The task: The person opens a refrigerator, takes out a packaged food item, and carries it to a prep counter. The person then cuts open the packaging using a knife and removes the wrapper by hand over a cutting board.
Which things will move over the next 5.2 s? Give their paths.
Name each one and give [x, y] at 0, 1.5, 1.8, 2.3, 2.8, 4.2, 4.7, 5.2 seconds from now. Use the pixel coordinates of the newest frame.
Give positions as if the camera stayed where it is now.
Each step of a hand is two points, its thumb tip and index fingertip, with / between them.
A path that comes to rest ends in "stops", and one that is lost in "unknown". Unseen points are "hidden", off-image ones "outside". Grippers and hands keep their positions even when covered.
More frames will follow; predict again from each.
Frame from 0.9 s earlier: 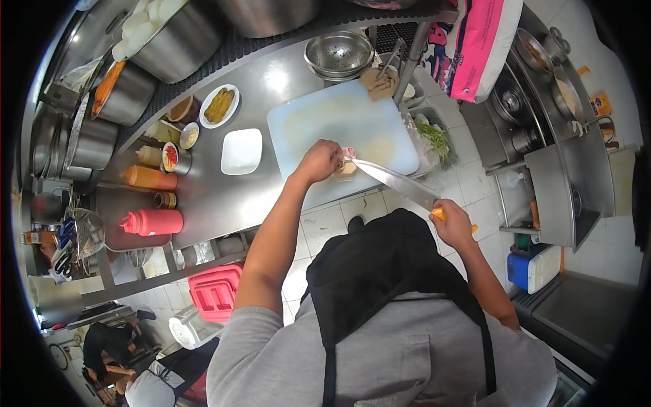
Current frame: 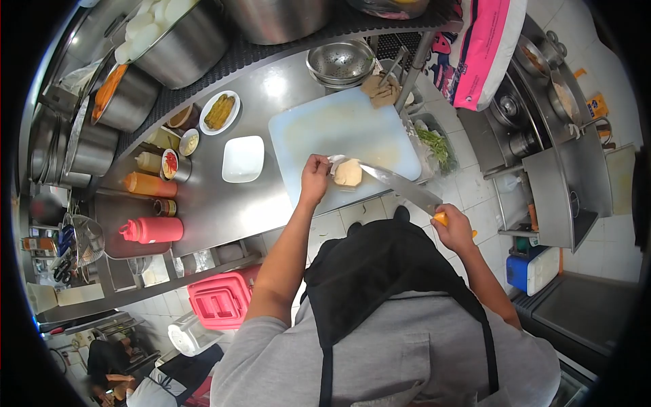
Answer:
large knife with orange handle: [415, 193] [378, 144] stops
right hand: [434, 221]/[439, 211] [391, 165]/[394, 155] [362, 179]/[359, 166] [349, 178]/[349, 173] [348, 174]/[349, 169] [353, 184]/[355, 175] [351, 180]/[354, 175] [351, 166]/[354, 165]

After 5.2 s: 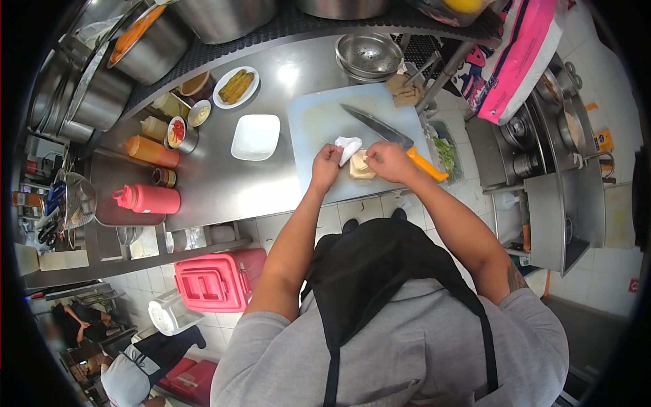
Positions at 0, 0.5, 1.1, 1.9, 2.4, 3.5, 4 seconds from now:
plastic-wrapped pack of pale cheese: [360, 168] [365, 164] [372, 159] [364, 160] [366, 162] [361, 160] [358, 153]
thin pale cheese slice: [359, 160] [372, 160] [455, 131] hidden hidden hidden hidden
left hand: [340, 147]/[341, 153] [363, 156]/[354, 142] [361, 179]/[347, 166] [375, 167]/[350, 148] [356, 158]/[345, 157] [349, 148]/[335, 157] [349, 142]/[337, 146]
right hand: [369, 159]/[372, 158] [377, 147]/[373, 150] [451, 125]/[447, 124] [476, 179]/[476, 166] [464, 160]/[461, 147] [367, 154]/[368, 152] [358, 143]/[357, 142]

